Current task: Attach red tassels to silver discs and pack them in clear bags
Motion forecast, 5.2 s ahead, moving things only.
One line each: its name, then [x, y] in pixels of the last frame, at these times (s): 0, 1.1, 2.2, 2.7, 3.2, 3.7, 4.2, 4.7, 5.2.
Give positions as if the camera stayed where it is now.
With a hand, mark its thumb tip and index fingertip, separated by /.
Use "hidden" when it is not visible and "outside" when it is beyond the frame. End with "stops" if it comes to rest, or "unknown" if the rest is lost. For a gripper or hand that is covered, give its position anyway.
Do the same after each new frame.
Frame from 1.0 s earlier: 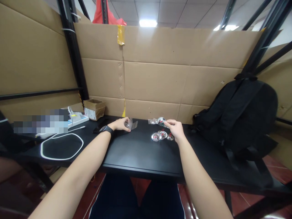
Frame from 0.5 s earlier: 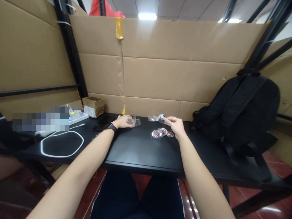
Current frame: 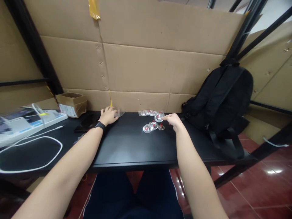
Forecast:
clear plastic bag: [119, 113] [115, 113] [112, 114] stops
silver disc with red tassel: [159, 117] [154, 125] stops
silver disc with red tassel: [145, 113] [145, 113] [140, 114] [146, 113] [143, 113] [141, 113] [141, 124] [140, 129] [140, 129]
clear plastic bag: [144, 113] [142, 113] [139, 114] [144, 115] [142, 113] [142, 113] [156, 106] [141, 112] [139, 116]
left hand: [118, 116]/[118, 113] [116, 116]/[115, 108] [137, 112]/[138, 116] [137, 115]/[136, 113] [138, 113]/[134, 113] [140, 115]/[140, 113] [141, 120]/[139, 125] [139, 113]/[139, 112] [138, 114]/[140, 113]
right hand: [161, 118]/[162, 118] [149, 117]/[147, 109] [143, 116]/[144, 113] [149, 111]/[148, 112] [147, 111]/[148, 112] [145, 113]/[146, 113] [160, 109]/[163, 109] [143, 118]/[147, 111] [145, 115]/[143, 115]

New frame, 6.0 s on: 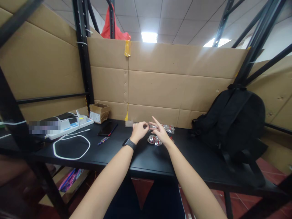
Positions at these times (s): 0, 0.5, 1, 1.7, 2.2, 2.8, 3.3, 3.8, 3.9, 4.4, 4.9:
clear plastic bag: [147, 127] [131, 123] [136, 124] [138, 124] [136, 125] [134, 124] hidden hidden hidden hidden hidden
silver disc with red tassel: [154, 125] [154, 125] [154, 125] [154, 125] [154, 125] [156, 126] [147, 122] [152, 127] [152, 128] [153, 127] [155, 126]
clear plastic bag: [154, 125] [154, 125] [154, 125] [154, 125] [154, 125] [155, 126] [147, 122] [152, 128] [152, 128] [153, 128] [154, 126]
left hand: [148, 125]/[148, 125] [131, 124]/[132, 124] [135, 127]/[135, 127] [141, 127]/[136, 125] [138, 124]/[137, 125] [155, 128]/[155, 124] [146, 122]/[147, 123] [150, 126]/[151, 127] [150, 126]/[151, 127] [150, 127]/[149, 124] [152, 131]/[150, 123]
right hand: [154, 131]/[153, 117] [157, 129]/[157, 118] [157, 130]/[155, 122] [160, 129]/[158, 122] [169, 125]/[169, 121] [172, 125]/[172, 121] [164, 127]/[164, 123] [153, 130]/[154, 127] [154, 129]/[156, 127] [156, 128]/[157, 126] [157, 127]/[160, 122]

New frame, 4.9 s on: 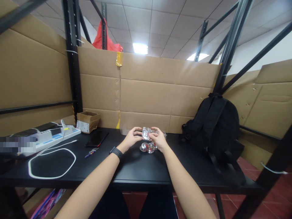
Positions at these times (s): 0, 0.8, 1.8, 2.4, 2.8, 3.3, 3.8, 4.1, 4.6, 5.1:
silver disc with red tassel: [146, 133] [145, 134] [140, 136] [141, 135] [140, 136] [141, 136] [143, 137] [144, 141] [146, 144] [144, 144]
clear plastic bag: [146, 134] [145, 135] [140, 137] [143, 135] [142, 135] [143, 135] [145, 136] [145, 138] [147, 136] [145, 134]
left hand: [144, 139]/[141, 130] [145, 138]/[142, 132] [144, 136]/[140, 132] [142, 133]/[138, 132] [140, 131]/[141, 133] [141, 132]/[141, 132] [142, 133]/[141, 132] [143, 134]/[143, 132] stops
right hand: [149, 134]/[151, 129] [148, 136]/[149, 132] [145, 137]/[146, 137] [150, 136]/[153, 130] [151, 139]/[153, 130] [151, 142]/[150, 134] [150, 142]/[150, 135] [150, 141]/[147, 136] [149, 136]/[148, 136] [148, 136]/[148, 133]

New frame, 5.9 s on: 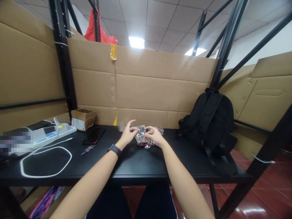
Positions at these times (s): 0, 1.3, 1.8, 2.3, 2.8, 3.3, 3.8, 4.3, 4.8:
clear plastic bag: [141, 133] [122, 127] [121, 128] [121, 128] [123, 128] [123, 128] hidden hidden hidden
silver disc with red tassel: hidden [150, 128] [150, 128] [150, 128] [149, 129] [148, 129] [143, 125] [138, 126] [140, 127]
clear plastic bag: hidden [150, 128] [150, 128] [150, 128] [148, 129] [147, 129] [143, 125] [137, 126] [139, 127]
left hand: [139, 130]/[136, 122] [119, 133]/[117, 125] [121, 131]/[118, 125] [121, 130]/[121, 127] [120, 131]/[116, 124] [118, 126]/[114, 121] [132, 132]/[133, 128] [136, 129]/[133, 126] [134, 128]/[133, 127]
right hand: [144, 135]/[144, 130] [126, 126]/[128, 122] [126, 133]/[124, 131] [123, 133]/[122, 130] [137, 131]/[134, 128] [150, 132]/[147, 129] [143, 126]/[143, 124] [137, 127]/[140, 125] [142, 127]/[144, 125]

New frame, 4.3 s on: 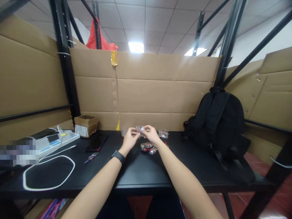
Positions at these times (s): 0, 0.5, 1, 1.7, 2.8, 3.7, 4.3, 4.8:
silver disc with red tassel: [141, 130] [144, 131] [140, 133] [137, 140] [137, 143] stops
clear plastic bag: [141, 130] [143, 131] [142, 132] [172, 135] [170, 140] [143, 137] [142, 135] [140, 135]
left hand: [140, 133]/[136, 130] [138, 132]/[136, 131] [140, 133]/[140, 133] [136, 139]/[135, 140] [133, 140]/[133, 141] [142, 135]/[142, 134] [141, 134]/[141, 133] [139, 131]/[139, 131]
right hand: [141, 131]/[143, 129] [146, 131]/[147, 128] [144, 132]/[147, 128] [177, 128]/[181, 128] [168, 142]/[171, 140] [145, 136]/[146, 135] [144, 137]/[143, 137] [145, 134]/[143, 134]

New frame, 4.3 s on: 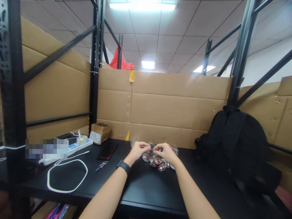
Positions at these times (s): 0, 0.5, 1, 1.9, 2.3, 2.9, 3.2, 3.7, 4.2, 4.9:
clear plastic bag: [152, 149] [150, 149] [134, 144] [132, 144] [134, 143] [135, 142] [135, 142] hidden hidden hidden
silver disc with red tassel: [172, 150] [172, 150] [172, 150] [172, 150] [172, 150] [172, 150] [172, 149] [173, 147] [151, 145] [152, 148]
clear plastic bag: [172, 150] [172, 150] [172, 150] [172, 150] [172, 150] [171, 149] [171, 149] [172, 146] [150, 145] [151, 147]
left hand: [151, 148]/[151, 147] [148, 145]/[148, 144] [131, 148]/[129, 140] [132, 149]/[132, 143] [132, 149]/[132, 144] [126, 143]/[124, 138] [128, 143]/[127, 137] [139, 143]/[139, 139] [145, 142]/[146, 140] [148, 145]/[147, 145]
right hand: [154, 152]/[152, 152] [154, 148]/[152, 149] [150, 143]/[149, 141] [134, 149]/[132, 146] [138, 149]/[135, 144] unknown

